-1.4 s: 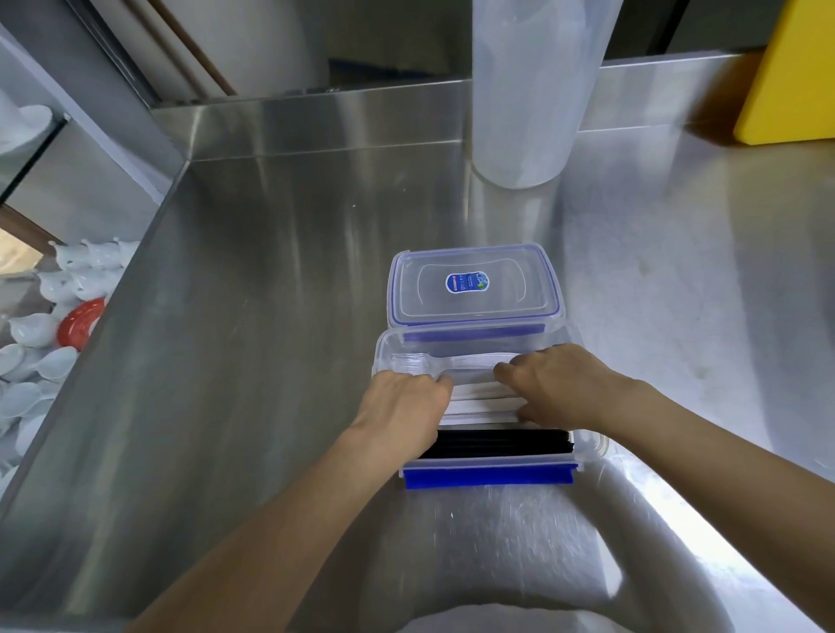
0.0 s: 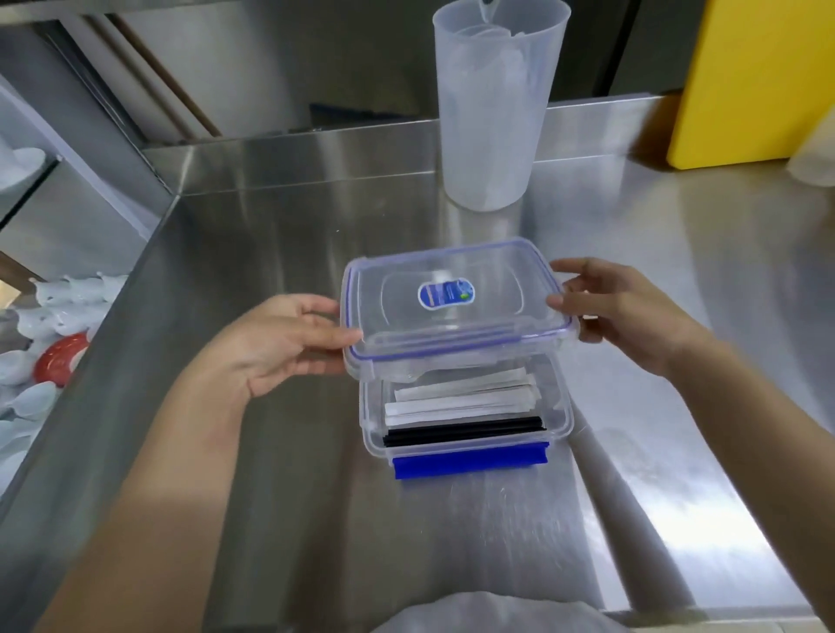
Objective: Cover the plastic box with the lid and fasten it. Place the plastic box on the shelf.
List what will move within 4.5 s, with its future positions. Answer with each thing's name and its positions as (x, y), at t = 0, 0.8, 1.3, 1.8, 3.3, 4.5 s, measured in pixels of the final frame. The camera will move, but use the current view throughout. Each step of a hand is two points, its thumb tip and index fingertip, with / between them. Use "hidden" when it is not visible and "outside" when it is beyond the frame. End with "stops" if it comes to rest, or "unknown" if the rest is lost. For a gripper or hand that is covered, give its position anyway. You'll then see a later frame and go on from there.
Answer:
clear plastic box with blue latches: (466, 407) (466, 407) (466, 407) (465, 405) (426, 398) (427, 395)
clear lid with blue rim and label: (451, 296) (462, 374) (462, 375) (460, 377) (420, 375) (421, 373)
bunch of white wrapped straws: (462, 398) (462, 398) (462, 398) (457, 399) (423, 399) (422, 399)
left hand: (362, 338)/(356, 309) (382, 421)/(365, 378) (381, 416)/(369, 381) (375, 418)/(359, 376) (379, 391)/(366, 375) (407, 478)/(353, 404)
right hand: (543, 304)/(541, 270) (542, 384)/(545, 345) (551, 391)/(542, 363) (546, 394)/(546, 359) (459, 387)/(481, 363) (462, 468)/(474, 360)

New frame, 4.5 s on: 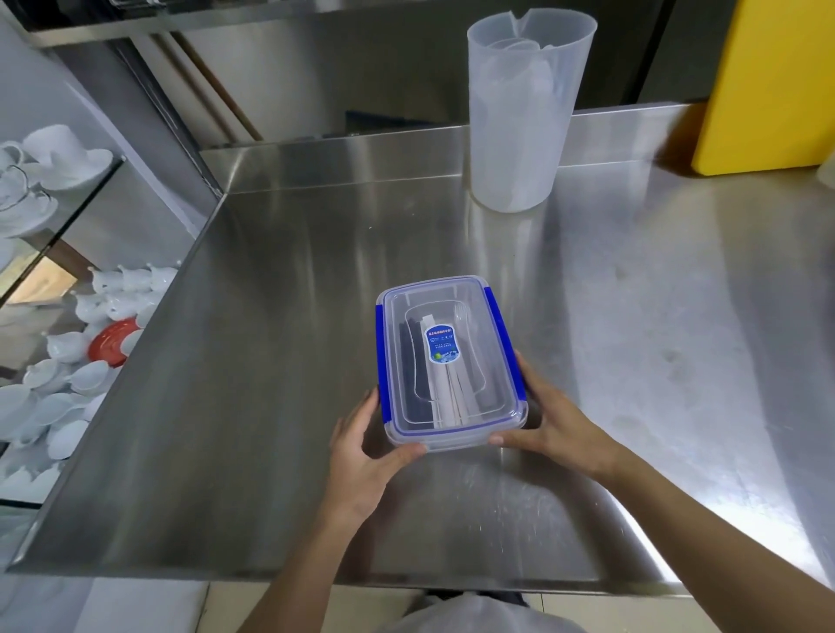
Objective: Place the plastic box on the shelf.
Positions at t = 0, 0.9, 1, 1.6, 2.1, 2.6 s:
clear plastic box with blue latches: (450, 376) outside outside outside outside outside
clear lid with blue rim and label: (446, 351) outside outside outside outside outside
bunch of white wrapped straws: (446, 377) outside outside outside outside outside
left hand: (431, 443)/(383, 380) outside outside outside outside outside
right hand: (482, 436)/(495, 343) outside outside outside outside outside

